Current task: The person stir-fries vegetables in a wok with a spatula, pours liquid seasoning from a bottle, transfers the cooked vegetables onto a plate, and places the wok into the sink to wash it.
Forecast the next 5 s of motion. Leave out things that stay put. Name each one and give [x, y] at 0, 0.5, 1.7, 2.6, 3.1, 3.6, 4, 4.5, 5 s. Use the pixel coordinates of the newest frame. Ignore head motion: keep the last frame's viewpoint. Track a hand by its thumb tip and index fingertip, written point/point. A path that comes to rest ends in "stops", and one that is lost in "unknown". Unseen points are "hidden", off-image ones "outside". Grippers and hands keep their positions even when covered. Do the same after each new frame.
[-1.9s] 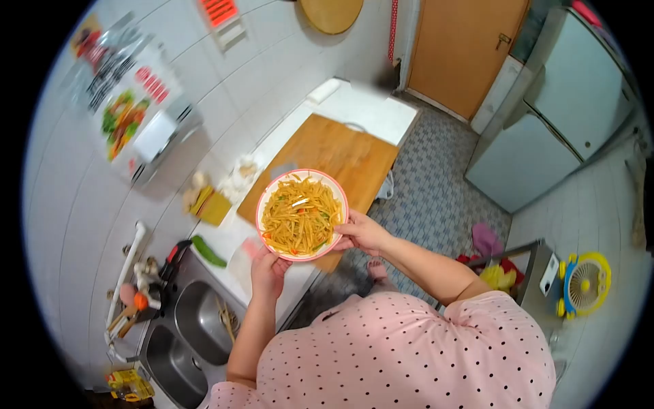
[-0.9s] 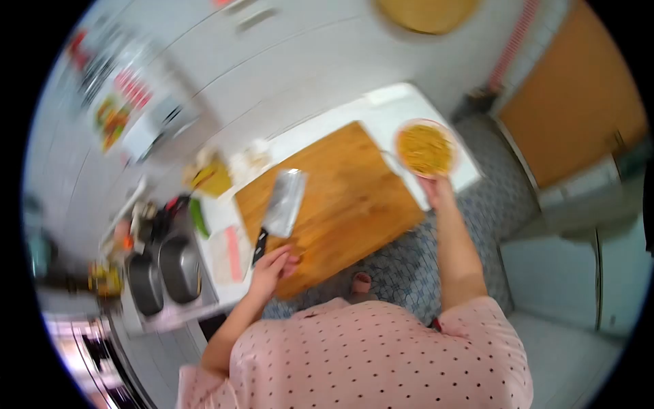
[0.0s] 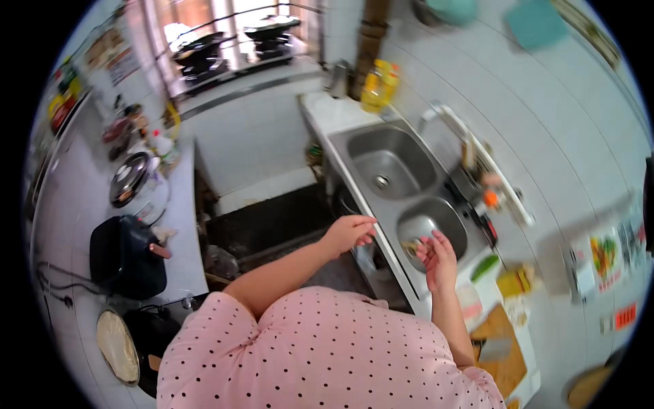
black wok: [199, 49] [199, 49] [199, 49] [199, 50] [208, 47] [271, 101] [353, 123] [391, 154] [391, 159]
metal spatula with yellow handle: [187, 52] [187, 52] [187, 52] [190, 41] [206, 37] [271, 74] [342, 103] [375, 143] [375, 153]
left hand: [369, 226]/[375, 224] [269, 170]/[275, 169] [227, 59]/[221, 58] [183, 46]/[194, 45] [211, 41]/[216, 44] [267, 80]/[276, 89] [333, 105]/[340, 118] [365, 145]/[367, 155] [368, 159]/[368, 168]
right hand: [437, 241]/[433, 233] [334, 144]/[327, 146] [247, 39]/[245, 42] [224, 40]/[227, 40] [243, 41]/[247, 41] [326, 126]/[330, 126] [384, 175]/[388, 178] [411, 208]/[417, 210] [414, 216]/[419, 218]

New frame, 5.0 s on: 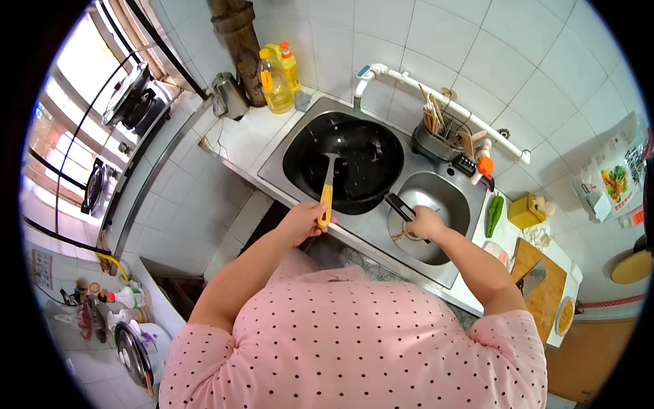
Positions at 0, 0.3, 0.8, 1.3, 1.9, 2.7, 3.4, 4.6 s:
black wok: [343, 162] [349, 164] [350, 174] [347, 172] stops
clear cooking oil bottle with yellow cap: [275, 85] [275, 85] [275, 85] [275, 85] [275, 85] [272, 81] [230, 99] [230, 99]
gray dishcloth: [302, 100] [302, 100] [302, 100] [302, 100] [302, 85] [264, 89] [221, 106] [301, 61]
left hand: [325, 203]/[331, 210] [319, 197]/[325, 205] [314, 202]/[310, 195] [305, 133]/[304, 128] [301, 84]/[299, 87] [262, 81]/[260, 81] [220, 102]/[217, 98] [291, 48]/[294, 55]
right hand: [408, 226]/[414, 222] [408, 221]/[414, 217] [392, 219]/[399, 213] [366, 198]/[373, 181] [342, 177]/[349, 164] [292, 147]/[294, 138] [280, 149]/[282, 141] [300, 156]/[305, 148]

